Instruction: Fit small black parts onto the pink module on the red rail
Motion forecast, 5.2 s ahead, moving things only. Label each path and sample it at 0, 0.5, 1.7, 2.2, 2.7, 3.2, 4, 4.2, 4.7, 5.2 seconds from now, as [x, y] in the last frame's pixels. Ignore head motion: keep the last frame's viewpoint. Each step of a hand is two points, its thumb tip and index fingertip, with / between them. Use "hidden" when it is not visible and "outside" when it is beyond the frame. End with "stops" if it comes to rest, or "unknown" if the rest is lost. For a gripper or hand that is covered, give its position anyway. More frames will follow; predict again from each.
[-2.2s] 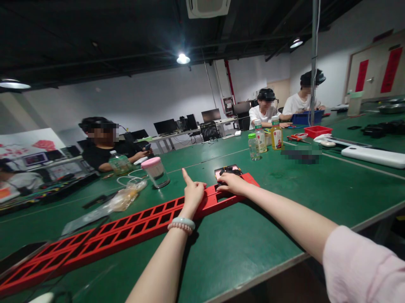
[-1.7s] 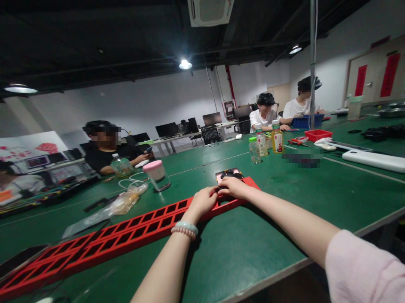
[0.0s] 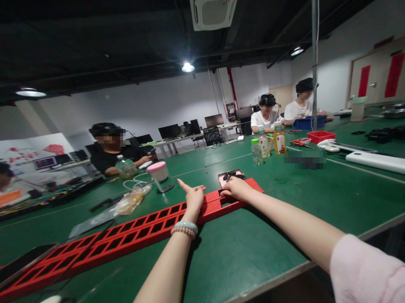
left hand: [200, 188]/[178, 182] [202, 187]/[188, 178] [218, 194]/[223, 193] [218, 194]/[223, 193] [218, 193]/[222, 187] [218, 193]/[222, 190] [218, 194]/[222, 191] [218, 194]/[222, 191] [211, 189]/[196, 177] [204, 188]/[187, 180]
right hand: [221, 194]/[223, 194] [222, 195]/[225, 195] [225, 193]/[226, 195] [226, 194]/[226, 195] [225, 193]/[220, 189] [224, 194]/[220, 193] [224, 185]/[222, 183] [231, 180]/[230, 178] [226, 187]/[228, 189] [226, 186]/[228, 189]

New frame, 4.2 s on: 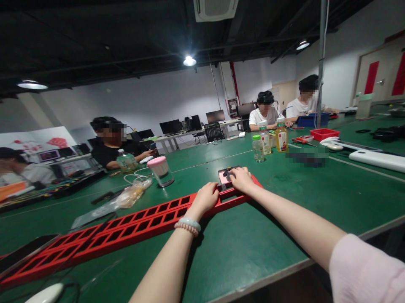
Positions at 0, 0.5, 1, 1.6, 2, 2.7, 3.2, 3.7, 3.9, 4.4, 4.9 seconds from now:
left hand: [217, 190]/[221, 187] [210, 185]/[196, 172] [204, 183]/[187, 176] [214, 185]/[205, 174] [221, 190]/[220, 188] [220, 190]/[221, 189] [222, 190]/[222, 189] [222, 190]/[222, 188] [223, 191]/[224, 185] [227, 194]/[225, 187] [226, 193]/[225, 186]
right hand: [230, 176]/[229, 174] [226, 183]/[228, 185] [225, 182]/[228, 185] [224, 181]/[227, 182] [226, 179]/[228, 180] [229, 184]/[224, 179] [226, 183]/[225, 182] [229, 186]/[225, 185] [228, 187]/[224, 184] [228, 189]/[222, 182] [227, 191]/[222, 186]

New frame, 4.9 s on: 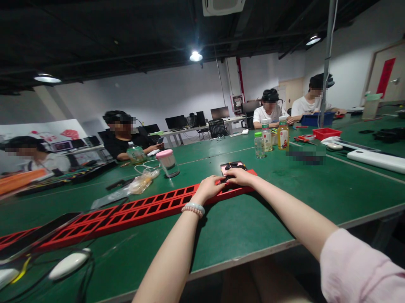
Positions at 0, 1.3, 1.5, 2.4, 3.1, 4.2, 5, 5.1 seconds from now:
right hand: [227, 182]/[223, 178] [227, 182]/[226, 179] [227, 182]/[226, 180] [226, 181]/[227, 182] [238, 167]/[238, 169] [231, 176]/[230, 177] [235, 170]/[234, 171] [234, 170]/[235, 170]

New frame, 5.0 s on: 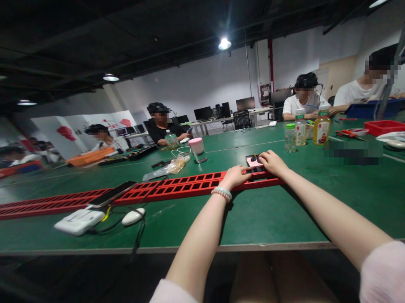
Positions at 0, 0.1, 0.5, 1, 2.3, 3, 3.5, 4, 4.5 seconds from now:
right hand: [260, 159]/[259, 160] [260, 159]/[260, 159] [261, 164]/[261, 160] [261, 164]/[261, 158] [261, 170]/[255, 163] [259, 170]/[254, 163] [260, 169]/[255, 163] [259, 170]/[254, 166] [257, 168]/[255, 167]

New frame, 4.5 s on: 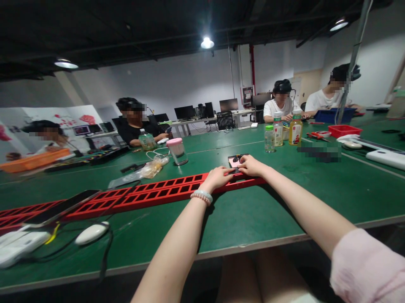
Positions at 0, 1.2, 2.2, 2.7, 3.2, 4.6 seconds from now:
right hand: [239, 170]/[237, 170] [241, 164]/[241, 164] [247, 162]/[243, 162] [246, 160]/[240, 152] [245, 161]/[242, 158] [243, 164]/[241, 162]

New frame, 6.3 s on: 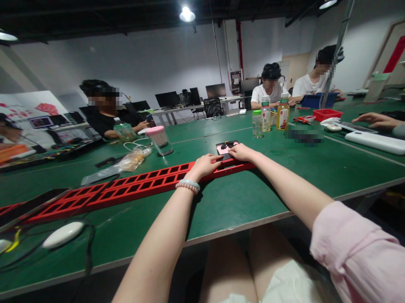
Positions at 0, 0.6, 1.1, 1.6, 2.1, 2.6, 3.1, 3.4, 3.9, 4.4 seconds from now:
right hand: [231, 153]/[228, 153] [235, 155]/[237, 155] [237, 155]/[240, 155] [237, 154]/[241, 153] [237, 149]/[232, 149] [234, 152]/[233, 153] [236, 143]/[233, 138] [235, 153]/[232, 145] [236, 154]/[232, 143] [236, 156]/[230, 150]

